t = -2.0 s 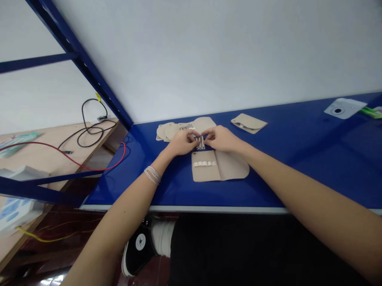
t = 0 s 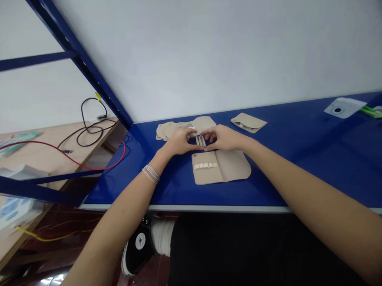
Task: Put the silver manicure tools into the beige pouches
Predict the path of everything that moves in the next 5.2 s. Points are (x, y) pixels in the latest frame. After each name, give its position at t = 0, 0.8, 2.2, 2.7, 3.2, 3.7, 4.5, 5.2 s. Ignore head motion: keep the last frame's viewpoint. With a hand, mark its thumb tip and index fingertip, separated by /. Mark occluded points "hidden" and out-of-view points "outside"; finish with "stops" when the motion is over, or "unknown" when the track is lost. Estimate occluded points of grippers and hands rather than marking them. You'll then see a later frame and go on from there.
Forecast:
bunch of silver nail clippers: (201, 141) (201, 142) (198, 140) (201, 135) (208, 130) (206, 136) stops
left hand: (203, 149)/(198, 133) (201, 147)/(202, 140) (199, 144)/(197, 142) (197, 134)/(194, 139) (204, 144)/(202, 140) (201, 135)/(200, 135) (202, 136)/(201, 133) (205, 135)/(201, 132)
right hand: (204, 151)/(199, 137) (204, 151)/(199, 140) (201, 139)/(205, 142) (206, 130)/(206, 134) (210, 119)/(209, 124) (205, 125)/(204, 129) (201, 130)/(201, 129) (200, 133)/(202, 130)

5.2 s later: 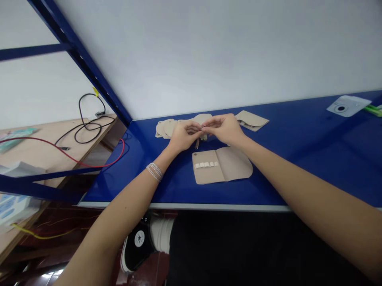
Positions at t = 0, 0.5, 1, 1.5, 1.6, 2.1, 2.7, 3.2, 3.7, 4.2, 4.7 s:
left hand: (206, 133)/(201, 130) (206, 134)/(198, 126) (204, 135)/(199, 126) (200, 149)/(203, 145) (200, 145)/(201, 143) (199, 133)/(197, 133) (201, 137)/(202, 134) (202, 134)/(202, 134) stops

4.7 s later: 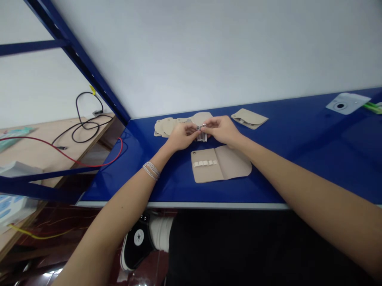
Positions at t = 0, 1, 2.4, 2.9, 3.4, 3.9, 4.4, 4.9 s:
left hand: (201, 133)/(200, 133) (201, 132)/(198, 131) (201, 131)/(198, 131) (199, 129)/(199, 126) (197, 135)/(201, 135) (200, 139)/(204, 140) (200, 140)/(203, 144) (198, 134)/(201, 132)
right hand: (198, 129)/(202, 129) (200, 125)/(200, 128) (200, 128)/(201, 127) (199, 127)/(201, 125) (204, 137)/(202, 135) (205, 141)/(203, 140) (205, 141)/(204, 140) (222, 133)/(223, 128)

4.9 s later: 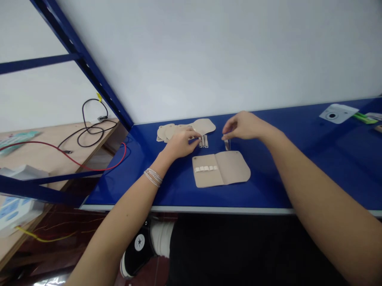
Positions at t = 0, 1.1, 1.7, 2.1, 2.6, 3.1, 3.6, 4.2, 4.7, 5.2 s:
open beige pouch: (220, 168) (220, 168) (220, 171) (217, 164) (214, 154) (209, 145) (208, 146) (207, 145) (206, 143) (191, 128)
flat silver nail file: (227, 144) (212, 141) stops
thin silver manicure pick: hidden (211, 133) hidden hidden hidden (210, 135) (209, 136) (206, 138) (202, 145) (187, 127)
left hand: (199, 140)/(202, 138) (198, 140)/(197, 140) (208, 175)/(198, 157) (206, 167)/(207, 148) (208, 152)/(207, 143) (202, 143)/(201, 134) (202, 144)/(201, 136) (202, 142)/(201, 134) (201, 140)/(199, 133) (185, 127)/(182, 122)
right hand: (222, 140)/(223, 135) (214, 135)/(216, 133) (218, 136)/(215, 136) (215, 136)/(218, 134) (220, 130)/(218, 130) (208, 122)/(212, 120) (207, 125)/(211, 123) (205, 129)/(209, 127) (201, 140)/(205, 135) (219, 121)/(219, 123)

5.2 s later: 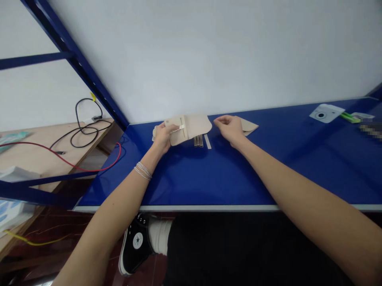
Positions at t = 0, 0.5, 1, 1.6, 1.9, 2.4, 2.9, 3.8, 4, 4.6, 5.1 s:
open beige pouch: (187, 128) (186, 127) (187, 128) (189, 131) (189, 130) (189, 130) (188, 130) (204, 152) stops
flat silver nail file: (208, 141) (208, 143) (207, 144) (204, 145) (204, 145) (205, 145) (204, 144) (204, 136) (202, 139) (201, 142) (200, 141)
thin silver manicure pick: (182, 127) (182, 127) (182, 128) (185, 130) (185, 129) (185, 129) (184, 130) (199, 153) stops
left hand: (180, 126)/(177, 122) (178, 126)/(176, 122) (179, 127)/(177, 122) (181, 128)/(179, 124) (181, 129)/(179, 124) (181, 129)/(179, 123) (182, 128)/(178, 125) (199, 150)/(202, 134) stops
right hand: (214, 121)/(215, 123) (206, 138)/(207, 134) (208, 137)/(208, 136) (210, 142)/(211, 140) (209, 142)/(210, 140) (208, 144)/(211, 141) (208, 136)/(207, 133) (204, 124)/(212, 124) (201, 127)/(210, 128) (200, 131)/(207, 132) (201, 131)/(204, 132)

